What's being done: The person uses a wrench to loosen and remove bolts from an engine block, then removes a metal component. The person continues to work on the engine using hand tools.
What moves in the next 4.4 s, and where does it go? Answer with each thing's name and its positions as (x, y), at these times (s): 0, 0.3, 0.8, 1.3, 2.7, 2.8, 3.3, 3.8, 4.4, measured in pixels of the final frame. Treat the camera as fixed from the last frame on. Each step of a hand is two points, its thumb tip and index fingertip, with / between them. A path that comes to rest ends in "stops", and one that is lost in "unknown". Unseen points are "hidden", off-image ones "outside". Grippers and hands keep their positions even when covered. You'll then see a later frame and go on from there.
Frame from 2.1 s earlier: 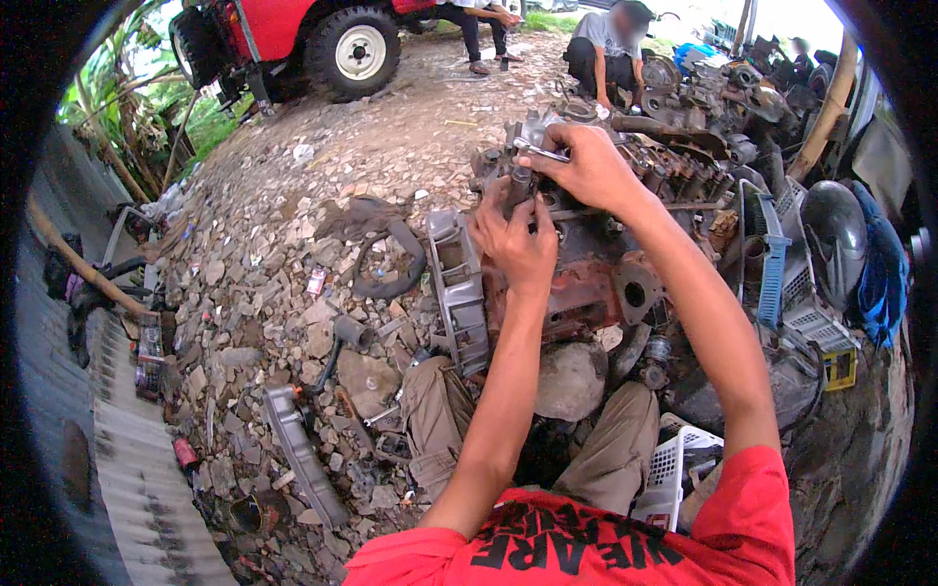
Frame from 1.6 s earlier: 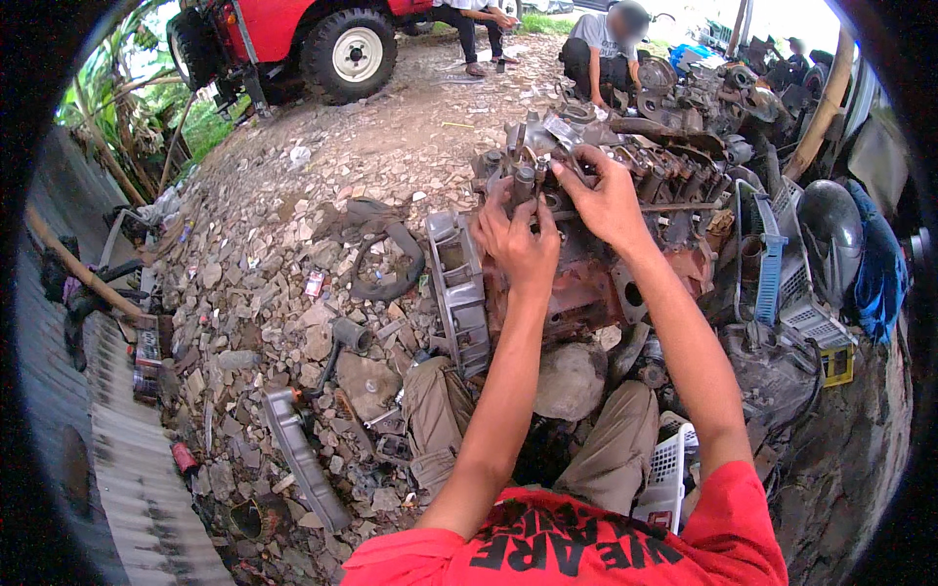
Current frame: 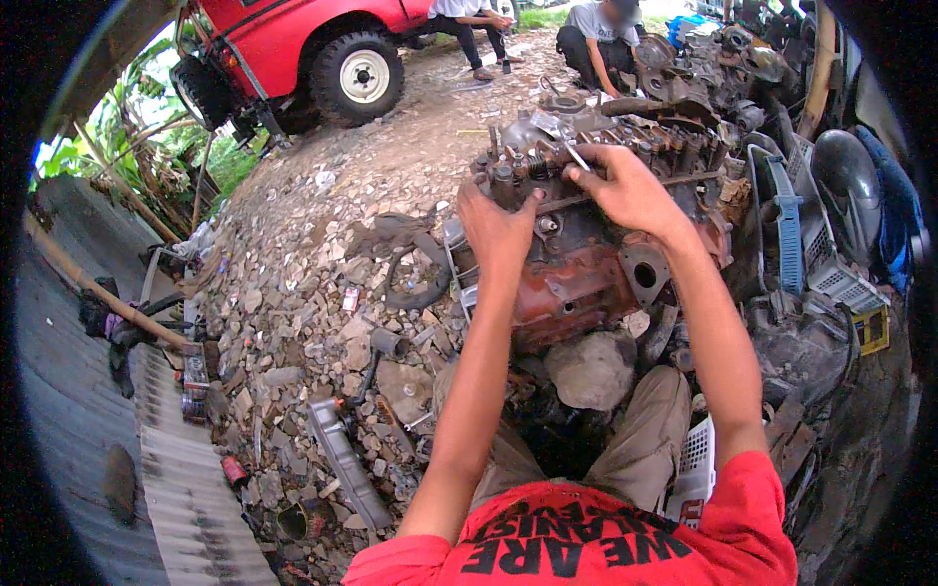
silver combination wrench: (575, 155) (560, 151) (548, 160) (546, 150) (522, 151) (521, 148) stops
right hand: (568, 171)/(569, 158) (579, 164)/(566, 145) (565, 164)/(553, 151) (566, 156)/(550, 143) (518, 164)/(524, 146) stops

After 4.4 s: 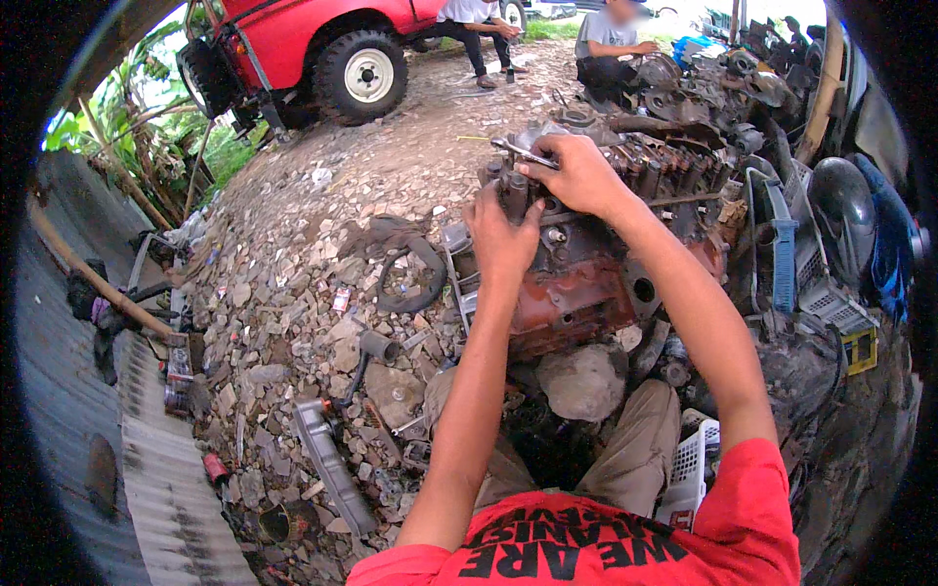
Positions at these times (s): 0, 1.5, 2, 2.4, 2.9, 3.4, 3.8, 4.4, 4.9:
silver combination wrench: (526, 154) (530, 148) (558, 169) (560, 166) (547, 182) (552, 189) (534, 194) (543, 194) (589, 165)
left hand: (539, 208)/(497, 185) (540, 207)/(495, 183) (545, 181)/(500, 155) (544, 183)/(503, 157) (540, 188)/(499, 156) (537, 196)/(497, 158) (518, 188)/(500, 159) (528, 191)/(502, 159) (544, 185)/(500, 157)
right hand: (524, 169)/(538, 155) (530, 163)/(542, 152) (576, 173)/(573, 161) (571, 164)/(571, 155) (568, 216)/(562, 191) (538, 212)/(551, 194) (523, 221)/(528, 191) (531, 229)/(535, 204) (624, 160)/(609, 162)

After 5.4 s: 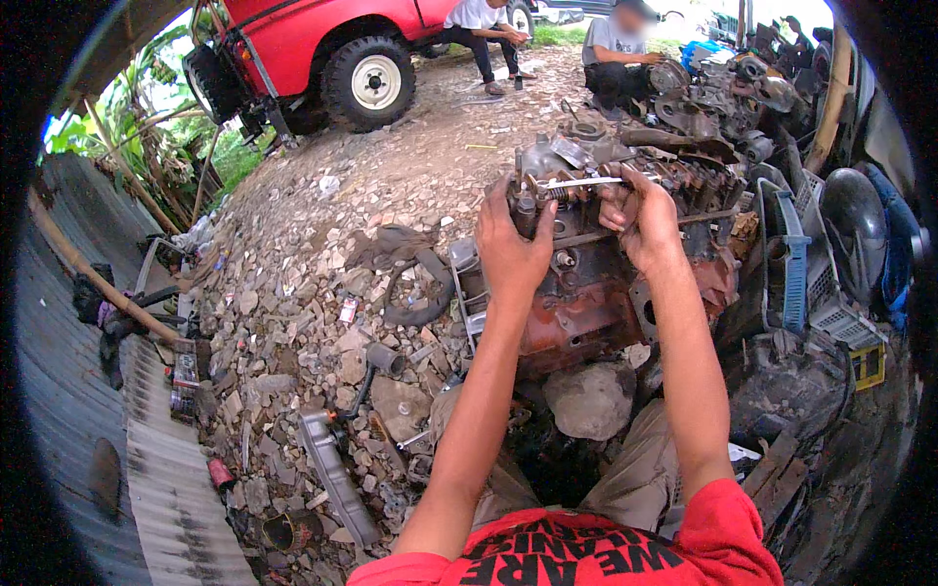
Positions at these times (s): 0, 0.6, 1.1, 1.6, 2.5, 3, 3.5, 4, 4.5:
silver combination wrench: (589, 182) (592, 192) (568, 217) (590, 189) (591, 180) (590, 182) (585, 176) (583, 178) (590, 204)
right hand: (627, 166)/(609, 170) (629, 184)/(606, 188) (573, 236)/(578, 227) (635, 179)/(614, 181) (625, 167)/(607, 177) (630, 170)/(612, 174) (617, 154)/(600, 164) (616, 157)/(601, 167) (607, 198)/(598, 207)

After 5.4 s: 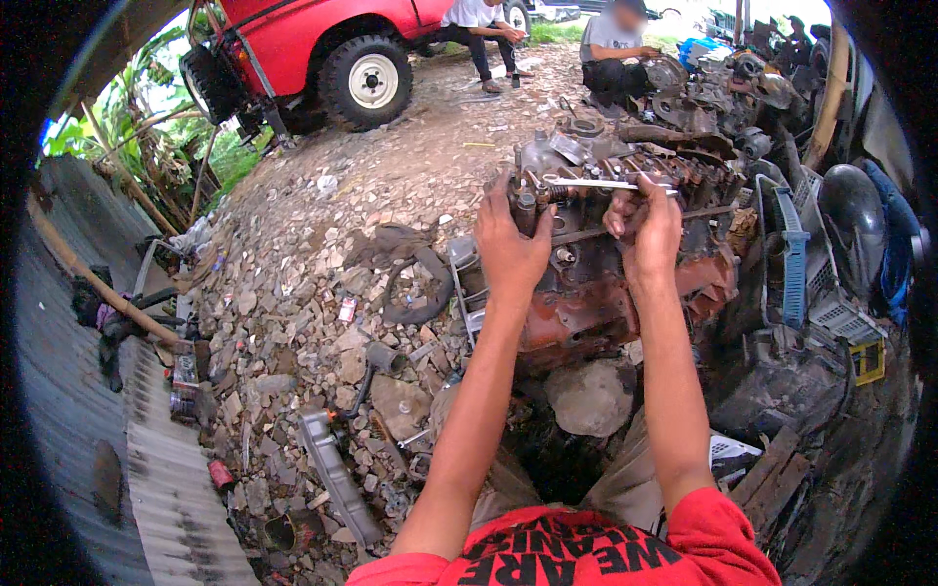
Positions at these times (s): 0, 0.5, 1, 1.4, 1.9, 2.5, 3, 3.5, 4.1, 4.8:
silver combination wrench: (604, 185) (588, 178) (593, 185) (589, 177) (598, 186) (593, 191) (593, 192) (534, 211) (649, 272) (632, 254)
right hand: (646, 176)/(630, 182) (625, 164)/(605, 170) (633, 175)/(607, 180) (629, 162)/(607, 169) (628, 184)/(610, 187) (625, 183)/(606, 187) (620, 185)/(606, 189) (513, 256)/(524, 229) (657, 267)/(650, 276) (659, 225)/(637, 243)

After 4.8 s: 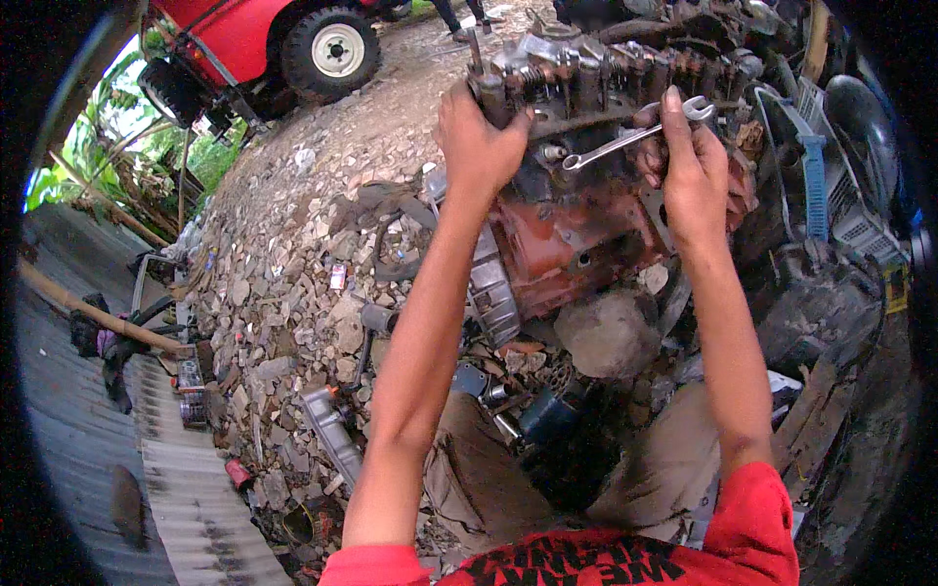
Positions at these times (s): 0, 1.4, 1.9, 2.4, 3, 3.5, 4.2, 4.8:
silver combination wrench: (636, 135) (532, 367) (528, 381) (551, 375) (560, 378) (565, 380) (573, 388) (572, 386)
dark metal cover plate with holes: (469, 381) (469, 381) (469, 378) (460, 395) hidden hidden (449, 406) (449, 406)
left hand: (527, 111)/(472, 80) (460, 373)/(452, 375) (477, 406)/(456, 379) (459, 388)/(435, 362) (480, 394)/(479, 367) (469, 411)/(464, 391) (473, 390)/(463, 378) (447, 379)/(444, 384)
right hand: (663, 93)/(639, 123) (523, 343)/(522, 348) (501, 380)/(511, 388) (513, 360)/(521, 371) (519, 371)/(529, 369) (519, 372)/(532, 377) (526, 378)/(539, 381) (532, 376)/(542, 382)

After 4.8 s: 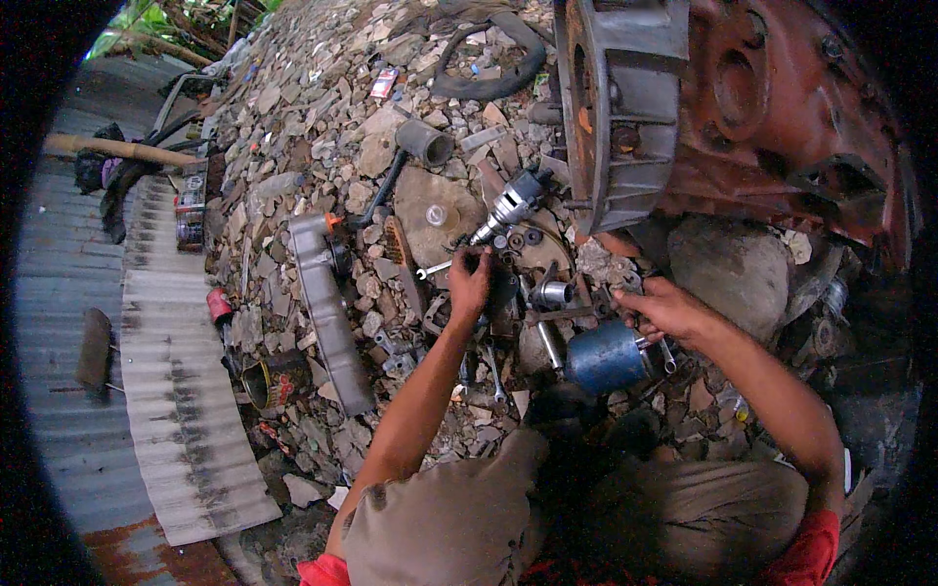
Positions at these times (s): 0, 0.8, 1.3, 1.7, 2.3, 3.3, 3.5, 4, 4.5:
silver combination wrench: (660, 337) (724, 236) hidden hidden hidden hidden hidden hidden hidden
left hand: (489, 247)/(483, 251) (652, 301)/(658, 257) unknown
right hand: (613, 295)/(623, 309) (715, 241)/(717, 253) unknown

